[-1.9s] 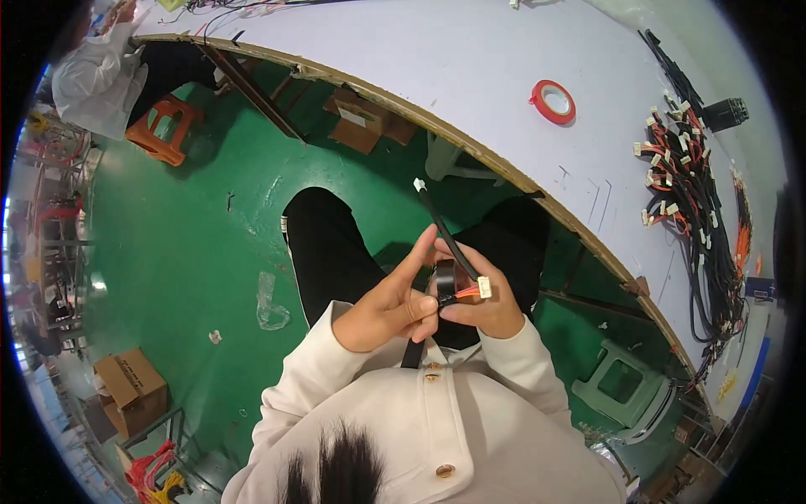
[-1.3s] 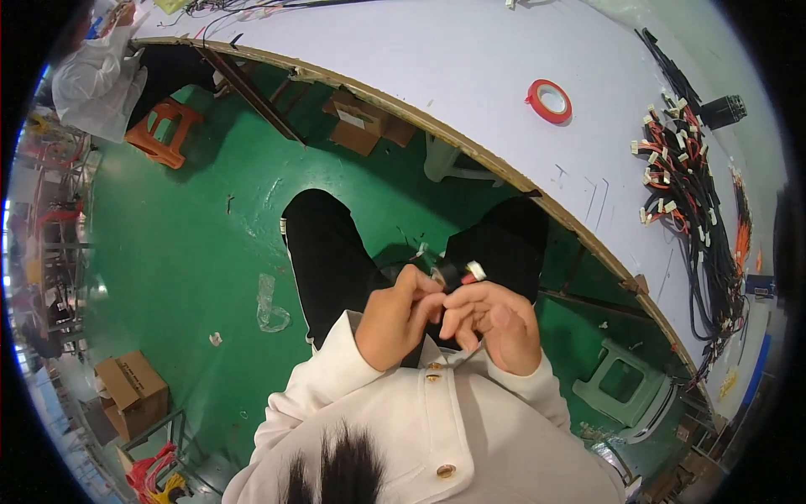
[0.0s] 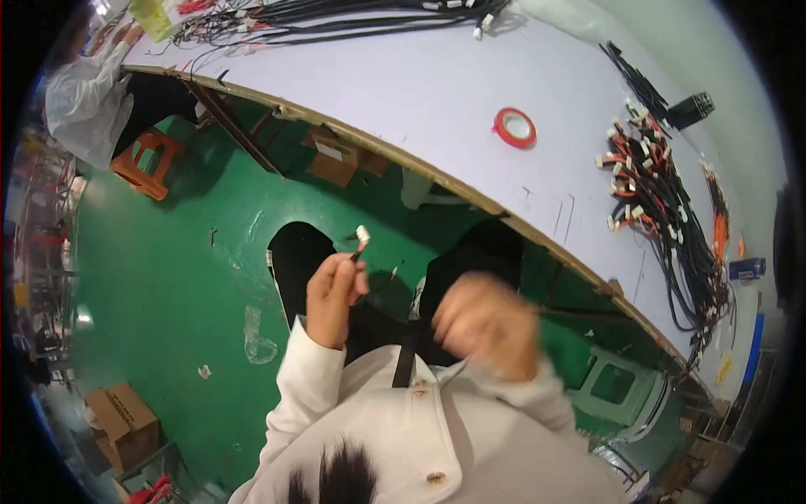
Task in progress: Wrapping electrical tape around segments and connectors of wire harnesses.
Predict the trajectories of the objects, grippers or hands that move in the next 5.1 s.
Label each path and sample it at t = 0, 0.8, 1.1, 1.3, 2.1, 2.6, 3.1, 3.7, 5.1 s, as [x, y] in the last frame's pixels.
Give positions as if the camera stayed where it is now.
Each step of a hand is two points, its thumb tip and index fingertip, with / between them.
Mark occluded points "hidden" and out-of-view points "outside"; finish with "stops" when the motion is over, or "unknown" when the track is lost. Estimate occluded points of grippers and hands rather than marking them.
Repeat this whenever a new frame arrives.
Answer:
red tape roll: [514, 127] [514, 127] [514, 127] [514, 127] [514, 127] [514, 127] [514, 127] [514, 127] [392, 307]
black wire harness with white connectors: [354, 257] [392, 277] [378, 283] [380, 297] [307, 316] [358, 281] [377, 287] [399, 282] [408, 320]
left hand: [361, 255]/[373, 257] [398, 292]/[404, 291] [363, 298]/[346, 276] [367, 305]/[376, 300] [307, 323]/[322, 318] [344, 294]/[359, 285] [378, 308]/[366, 284] [398, 301]/[387, 285] [402, 336]/[405, 323]
right hand: [467, 323]/[468, 331] [413, 269]/[406, 260] [415, 256]/[397, 259] [375, 259]/[363, 262] [297, 295]/[290, 296] [364, 246]/[352, 242] [398, 247]/[385, 247] [426, 251]/[408, 250] [407, 303]/[375, 290]

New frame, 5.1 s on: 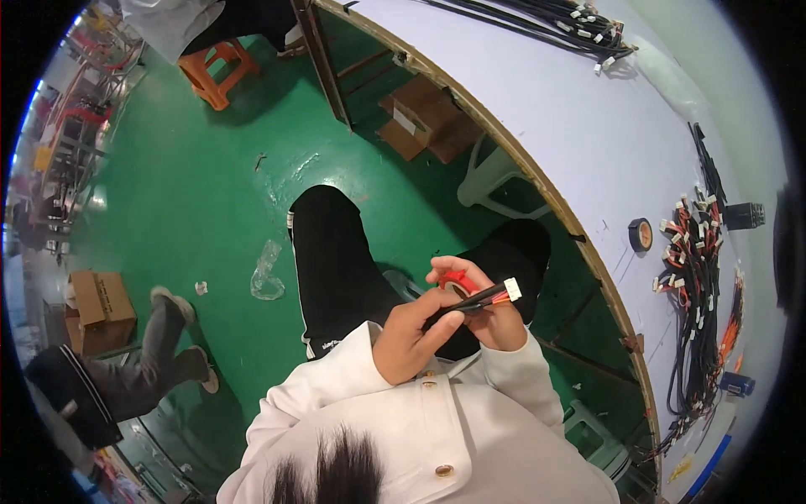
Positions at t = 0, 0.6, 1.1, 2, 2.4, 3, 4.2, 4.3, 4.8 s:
red tape roll: [457, 285] [454, 279] [458, 278] [463, 311] [469, 319] [457, 273] [451, 273] [444, 283] [458, 289]
black wire harness with white connectors: [466, 304] [461, 301] [465, 302] [459, 292] [452, 283] [440, 292] [438, 287] [457, 293] [452, 275]
left hand: [456, 317]/[462, 305] [449, 317]/[451, 302] [450, 318]/[451, 301] [440, 308]/[442, 290] [432, 306]/[433, 285] [433, 305]/[436, 286] [433, 309]/[436, 293] [434, 305]/[435, 291] [435, 284]/[438, 275]
right hand: [475, 286]/[439, 264] [461, 323]/[453, 285] [464, 326]/[457, 290] [456, 335]/[454, 273] [464, 345]/[454, 296] [462, 304]/[468, 286] [457, 285]/[460, 286] [467, 283]/[465, 275] [447, 296]/[447, 267]

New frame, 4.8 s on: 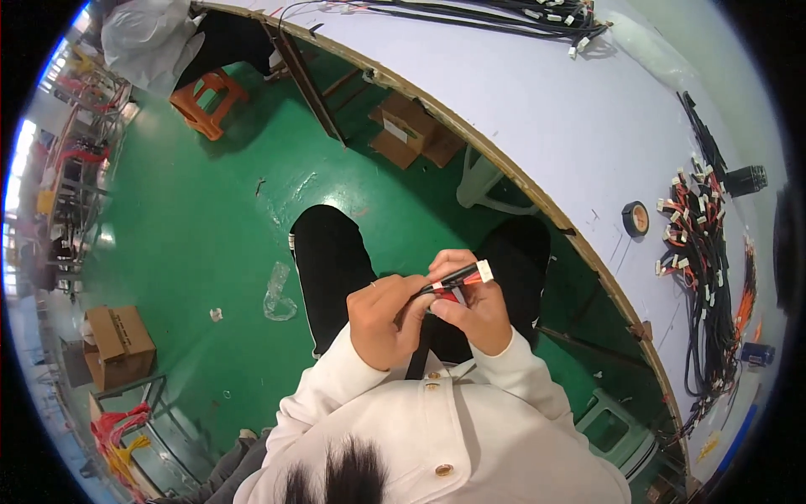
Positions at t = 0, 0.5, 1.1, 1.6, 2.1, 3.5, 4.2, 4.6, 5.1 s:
red tape roll: [448, 297] [524, 232] [593, 163] [606, 171] stops
black wire harness with white connectors: [440, 285] [400, 234] [419, 275] [415, 216] [462, 222] [468, 280] stops
white zip tie: hidden hidden hidden hidden hidden [494, 307] [477, 292] stops
left hand: [424, 295]/[425, 287] [400, 242]/[402, 239] [433, 291]/[430, 272] [410, 227]/[429, 212] [452, 234]/[469, 223] [457, 290]/[476, 279] [460, 291]/[469, 265] [461, 294]/[469, 271] [461, 297]/[469, 272]
right hand: [437, 306]/[435, 277] [431, 327]/[433, 322] [581, 182]/[596, 165] [730, 191]/[727, 190] [710, 184]/[708, 185] [493, 308]/[493, 298] [480, 309]/[484, 302] [483, 311]/[487, 307] [483, 314]/[486, 309]

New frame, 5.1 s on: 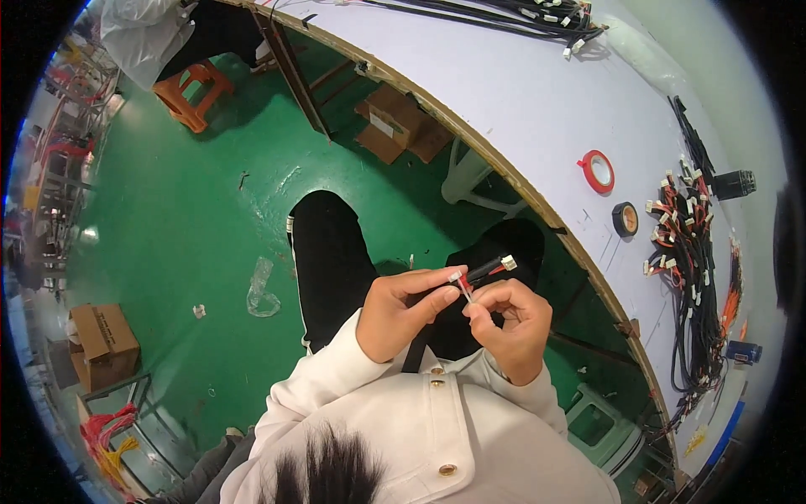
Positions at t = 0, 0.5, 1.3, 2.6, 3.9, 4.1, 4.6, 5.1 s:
black wire harness with white connectors: [463, 280] [469, 292] [463, 329] [464, 336] [458, 329] [457, 334] [352, 239] [388, 317]
white zip tie: [463, 290] [456, 278] [459, 320] [461, 324] [455, 322] [455, 328] hidden hidden
left hand: [453, 294]/[461, 269] [454, 301]/[461, 283] [450, 337]/[459, 328] [451, 339]/[459, 312] [452, 344]/[455, 324] [449, 348]/[449, 332] [338, 235]/[324, 197] [261, 274]/[258, 257]
right hand: [474, 311]/[477, 307] [493, 293]/[505, 308] [466, 308]/[457, 301] [469, 297]/[464, 298] [463, 298]/[460, 297] [458, 301]/[457, 301] [416, 310]/[392, 278] [440, 314]/[439, 305]

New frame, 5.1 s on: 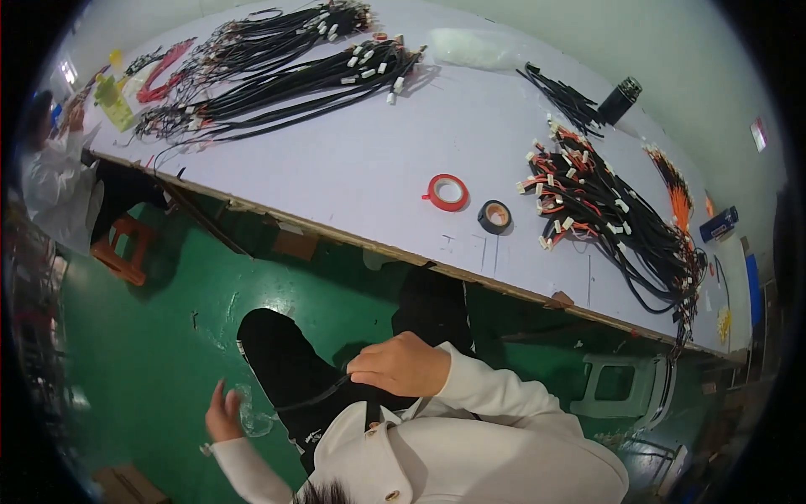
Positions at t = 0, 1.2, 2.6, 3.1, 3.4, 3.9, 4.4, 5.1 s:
black electrical tape roll: [495, 217] [376, 364] [382, 381] [361, 342] [383, 364] [377, 354] [394, 377] [370, 349]
black wire harness with white connectors: [321, 394] [391, 370] [384, 362] [388, 359] [384, 367] [394, 370] [386, 371] [385, 366]
left hand: [231, 396]/[223, 383] [367, 383]/[348, 336] [357, 374]/[358, 360] [362, 372]/[364, 377] [366, 378]/[365, 383] [366, 378]/[364, 375] [366, 383]/[370, 385] [361, 377]/[373, 383]
right hand: [361, 377]/[360, 370] [378, 364]/[365, 362] [385, 400]/[372, 365] [397, 363]/[393, 347] [385, 387]/[366, 355] [413, 368]/[401, 398] [388, 393]/[373, 373] [391, 385]/[388, 361]

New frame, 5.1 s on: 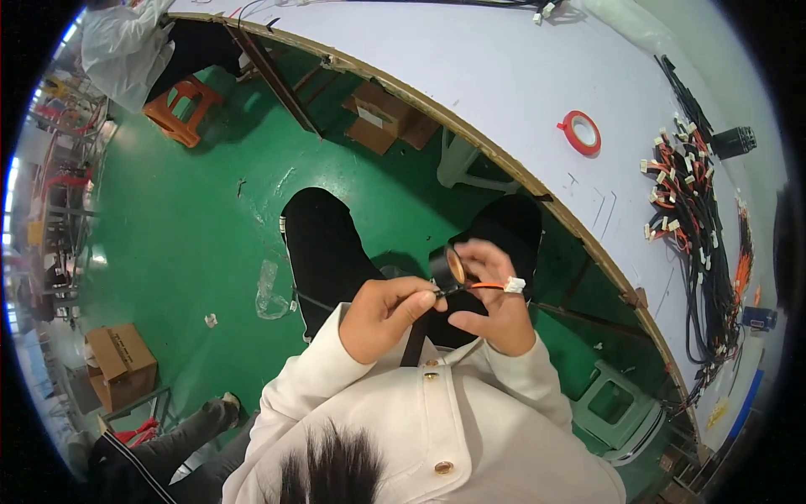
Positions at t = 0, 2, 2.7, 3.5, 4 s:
black electrical tape roll: [447, 267] hidden [621, 120] stops
black wire harness with white connectors: [445, 291] outside [528, 17] stops
black wire harness with white connectors: hidden hidden [687, 259] [500, 321] [573, 328]

